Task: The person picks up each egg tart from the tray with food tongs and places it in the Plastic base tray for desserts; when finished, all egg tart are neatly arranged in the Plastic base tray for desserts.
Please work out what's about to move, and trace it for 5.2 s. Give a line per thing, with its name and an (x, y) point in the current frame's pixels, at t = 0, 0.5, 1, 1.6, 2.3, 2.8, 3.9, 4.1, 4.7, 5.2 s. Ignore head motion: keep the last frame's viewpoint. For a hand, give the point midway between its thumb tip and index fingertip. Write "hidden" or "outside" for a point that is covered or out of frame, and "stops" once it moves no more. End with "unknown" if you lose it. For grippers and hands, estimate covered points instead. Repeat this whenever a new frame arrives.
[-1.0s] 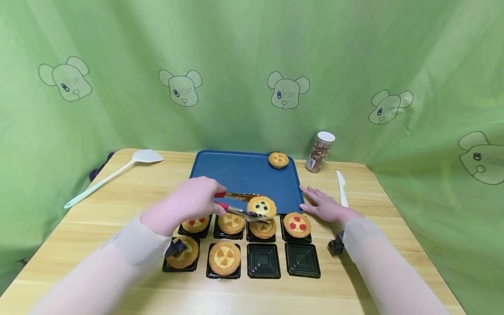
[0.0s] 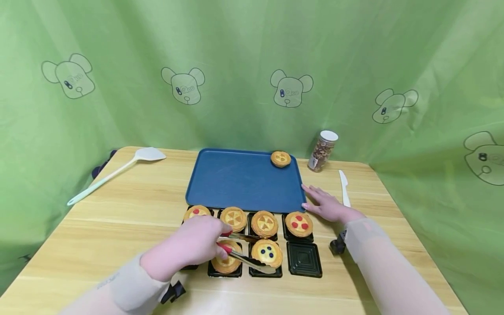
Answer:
metal food tongs with red handles: (240, 248) (240, 251) (239, 252) (238, 212) (252, 158) (262, 161) (261, 158) (256, 161) (265, 194) (277, 230)
egg tart with orange wedges: (280, 158) (280, 158) (280, 158) (280, 158) (280, 158) (280, 158) (276, 157) (273, 160) (290, 197) (306, 239)
left hand: (244, 243) (244, 246) (243, 245) (241, 206) (256, 162) (268, 168) (266, 164) (261, 167) (268, 190) (281, 223)

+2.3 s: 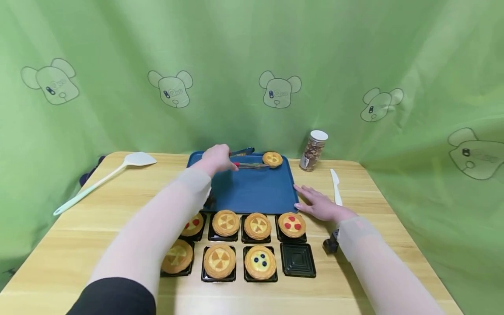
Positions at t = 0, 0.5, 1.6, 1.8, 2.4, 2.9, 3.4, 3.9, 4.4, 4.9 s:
metal food tongs with red handles: (243, 160) (253, 162) (252, 160) (247, 162) (256, 195) (269, 231) (271, 243) (272, 248) (271, 251) (267, 237)
egg tart with orange wedges: (272, 159) (272, 159) (267, 158) (264, 162) (281, 198) (298, 239) (297, 253) (298, 258) stops
left hand: (247, 163) (259, 169) (257, 166) (252, 169) (259, 192) (272, 225) (276, 239) (275, 245) (275, 245) (272, 231)

